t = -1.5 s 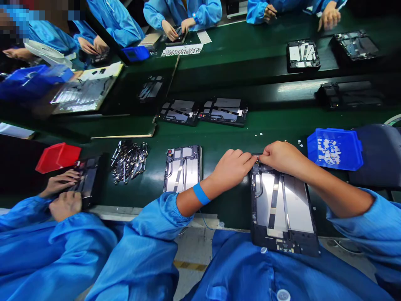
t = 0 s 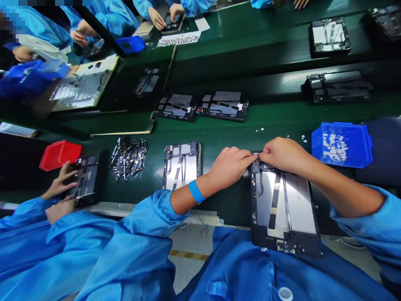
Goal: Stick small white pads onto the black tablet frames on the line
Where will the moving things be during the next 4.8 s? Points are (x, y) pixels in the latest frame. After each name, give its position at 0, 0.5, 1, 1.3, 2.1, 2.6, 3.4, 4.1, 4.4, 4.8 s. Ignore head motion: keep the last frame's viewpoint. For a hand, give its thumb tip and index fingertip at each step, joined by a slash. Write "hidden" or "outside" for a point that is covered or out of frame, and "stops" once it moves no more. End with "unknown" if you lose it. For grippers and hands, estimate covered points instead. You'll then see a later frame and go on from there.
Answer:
small strip of tape: hidden hidden hidden hidden hidden outside (257, 160) (260, 156) stops
left hand: (247, 163)/(256, 158) (244, 162)/(256, 159) (247, 163)/(258, 157) (240, 162)/(254, 154) (241, 169)/(244, 155) (239, 175)/(243, 163) (254, 157)/(252, 160) (257, 157)/(257, 160) stops
right hand: (262, 156)/(267, 162) (272, 165)/(258, 161) (298, 169)/(283, 158) outside/(394, 197) outside outside (287, 159)/(275, 153) (280, 160)/(264, 156) stops

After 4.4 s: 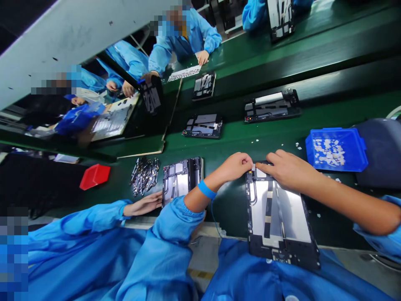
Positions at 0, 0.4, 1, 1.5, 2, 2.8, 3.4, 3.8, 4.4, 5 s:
black tablet frame: (281, 214) (281, 214) (281, 214) (281, 214) (281, 214) (277, 211) (173, 193) stops
black tablet frame: (271, 106) (271, 106) (271, 106) (271, 106) (271, 106) (271, 106) (231, 117) (222, 120) (253, 171) (281, 215)
right hand: (273, 170)/(258, 166) (273, 169)/(257, 166) (273, 169)/(257, 166) (273, 170)/(258, 166) (272, 170)/(258, 166) (297, 211)/(295, 191) unknown

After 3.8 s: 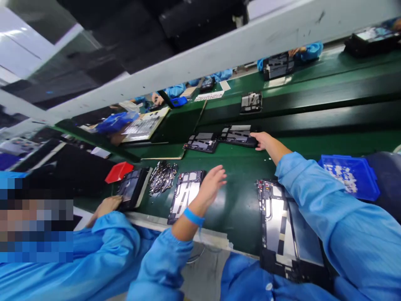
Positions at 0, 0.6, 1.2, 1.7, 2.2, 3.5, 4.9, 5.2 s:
black tablet frame: (240, 135) (269, 178) (292, 226) stops
left hand: (223, 170)/(222, 167) (255, 183)/(255, 178) (257, 190)/(263, 185) (258, 181)/(271, 179) (264, 186)/(269, 188) (263, 186)/(260, 186) (251, 184)/(254, 184) (256, 184)/(261, 180)
right hand: (248, 130)/(249, 132) (309, 192)/(300, 177) (335, 230)/(331, 209) (287, 185)/(279, 179) (273, 184)/(270, 187) (330, 176)/(331, 182) (332, 177)/(333, 180) (268, 176)/(275, 186)

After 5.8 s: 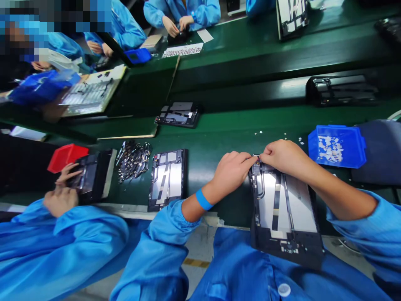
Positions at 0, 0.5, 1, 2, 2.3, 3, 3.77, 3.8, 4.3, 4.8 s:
small strip of tape: hidden hidden hidden hidden hidden outside (267, 158) (268, 159) (263, 156) (263, 158)
left hand: (251, 166)/(255, 159) (249, 166)/(257, 160) (246, 164)/(257, 159) (265, 158)/(257, 160) (272, 156)/(259, 154) (259, 152)/(249, 149) (263, 154)/(260, 157) (262, 154)/(258, 156) (262, 155)/(259, 158) (257, 173)/(260, 176)
right hand: (263, 157)/(268, 163) (270, 161)/(263, 160) (273, 169)/(258, 166) (340, 199)/(326, 193) outside outside/(394, 190) (271, 160)/(269, 166) (271, 160)/(269, 166) (274, 159)/(266, 160) (282, 162)/(266, 156)

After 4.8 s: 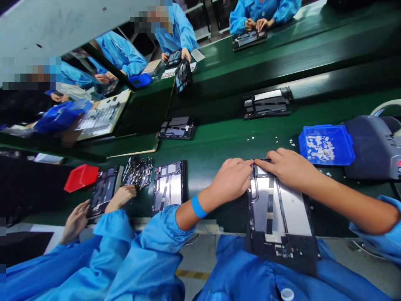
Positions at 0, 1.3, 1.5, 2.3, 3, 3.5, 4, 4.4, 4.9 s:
black tablet frame: (280, 212) (280, 212) (280, 212) (280, 212) (280, 209) (206, 202) (166, 190) stops
black tablet frame: (268, 104) (268, 104) (268, 104) (268, 104) (268, 104) (268, 104) (222, 114) (215, 107) (278, 217)
left hand: (248, 178)/(252, 181) (252, 162)/(252, 165) (252, 163)/(252, 164) (253, 162)/(252, 160) (250, 193)/(246, 173) (181, 186)/(181, 171) (145, 186)/(145, 178) (191, 170)/(195, 163) (253, 192)/(256, 175)
right hand: (271, 166)/(257, 161) (271, 167)/(258, 162) (271, 167)/(258, 162) (272, 166)/(259, 162) (310, 190)/(304, 178) (267, 202)/(255, 179) (235, 103)/(236, 106) (228, 111)/(228, 113) (325, 251)/(304, 235)

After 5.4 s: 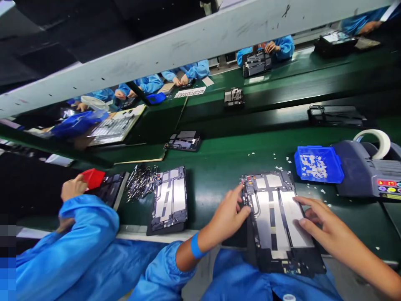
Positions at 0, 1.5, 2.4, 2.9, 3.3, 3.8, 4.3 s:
left hand: (247, 209)/(246, 185) (248, 190)/(252, 187) (244, 190)/(247, 189) (245, 191)/(248, 193) (248, 189)/(243, 190) (248, 193)/(248, 194) (248, 191)/(244, 192)
right hand: (299, 216)/(294, 198) (256, 184)/(250, 186) (250, 184)/(248, 187) (256, 182)/(256, 188) (286, 182)/(284, 183) (256, 188)/(255, 193) (291, 176)/(291, 180)

